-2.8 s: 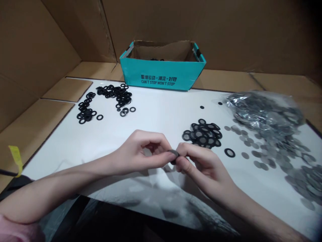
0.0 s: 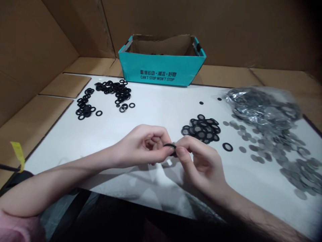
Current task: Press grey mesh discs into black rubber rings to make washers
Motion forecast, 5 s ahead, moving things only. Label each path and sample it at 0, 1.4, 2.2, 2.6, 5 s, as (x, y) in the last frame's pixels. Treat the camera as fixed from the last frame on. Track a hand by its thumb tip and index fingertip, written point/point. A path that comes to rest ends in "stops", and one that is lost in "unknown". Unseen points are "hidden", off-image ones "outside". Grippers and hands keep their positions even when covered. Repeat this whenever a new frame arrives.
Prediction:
left hand: (175, 153)/(168, 154) (172, 155)/(169, 154) (178, 159)/(169, 147) (177, 158)/(171, 146) (89, 99)/(73, 103)
right hand: (178, 148)/(179, 161) (176, 148)/(176, 158) (176, 138)/(179, 158) (172, 145)/(171, 157) unknown

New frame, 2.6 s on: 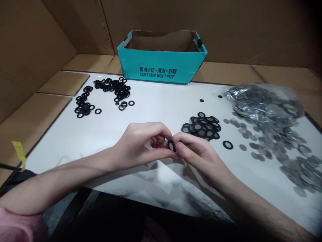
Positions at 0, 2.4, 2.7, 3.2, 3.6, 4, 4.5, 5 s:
black rubber ring: hidden (77, 96) (104, 95) (173, 139) (173, 141) (172, 148) (169, 153) (168, 154)
grey mesh disc: hidden hidden hidden (178, 140) (174, 141) (174, 144) (171, 147) (169, 148)
left hand: (177, 156)/(170, 144) (88, 97)/(71, 101) (104, 92)/(103, 98) (173, 140)/(172, 142) (175, 144)/(174, 145) (175, 145)/(169, 151) (173, 156)/(162, 158) (171, 158)/(161, 159)

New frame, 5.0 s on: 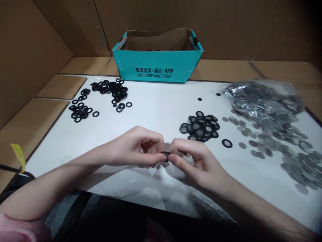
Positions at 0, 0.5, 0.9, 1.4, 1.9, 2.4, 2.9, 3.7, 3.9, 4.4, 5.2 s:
black rubber ring: (166, 156) (167, 153) (165, 156) (167, 154) (169, 150) (169, 151) (164, 155) (171, 150) (171, 150) (164, 153) (169, 153)
left hand: (168, 160)/(158, 161) (169, 154)/(163, 158) (169, 159)/(162, 161) (170, 158)/(163, 158) (172, 151)/(166, 155) (170, 153)/(166, 157) (167, 160)/(161, 159) (173, 149)/(169, 153) (174, 149)/(168, 154) (167, 156)/(162, 159) (172, 157)/(164, 160)
right hand: (168, 154)/(177, 166) (171, 149)/(178, 162) (170, 153)/(176, 166) (173, 149)/(178, 160) (174, 147)/(178, 158) (173, 147)/(178, 159) (169, 151)/(175, 162) (175, 148)/(177, 157) (176, 148)/(177, 157) (171, 150)/(174, 161) (176, 150)/(180, 161)

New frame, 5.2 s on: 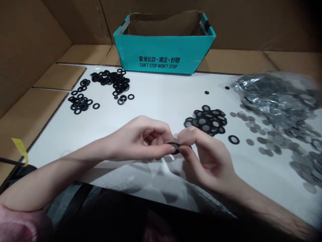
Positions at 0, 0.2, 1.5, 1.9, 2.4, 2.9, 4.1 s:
black rubber ring: (174, 148) (176, 147) (171, 147) (179, 146) (182, 148) (183, 147) (179, 147)
grey mesh disc: (175, 144) (177, 143) (172, 146) (179, 146) (182, 148) (183, 147) (180, 147)
left hand: (178, 152)/(168, 154) (178, 149)/(170, 152) (171, 151)/(166, 154) (173, 149)/(175, 149) (172, 147)/(175, 151) (174, 149)/(175, 151) (175, 149)/(170, 154)
right hand: (181, 145)/(186, 156) (181, 147)/(186, 156) (176, 149)/(179, 158) (186, 146)/(181, 149) (186, 148)/(187, 152) (184, 150)/(187, 154) (185, 146)/(191, 157)

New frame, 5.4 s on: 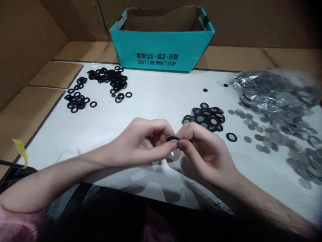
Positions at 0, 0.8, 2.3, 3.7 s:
left hand: (175, 147)/(173, 150) (174, 142)/(170, 146) (173, 141)/(171, 144) (174, 146)/(177, 139)
right hand: (178, 139)/(186, 152) (178, 139)/(182, 152) (179, 139)/(179, 152) (167, 148)/(178, 152)

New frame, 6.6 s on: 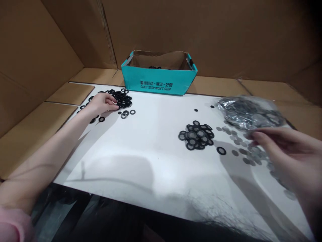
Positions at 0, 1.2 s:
black rubber ring: (115, 104) (168, 146)
grey mesh disc: (249, 135) (169, 147)
left hand: (119, 107)/(116, 105) (170, 153)/(168, 151)
right hand: (245, 135)/(244, 133) (171, 148)/(171, 152)

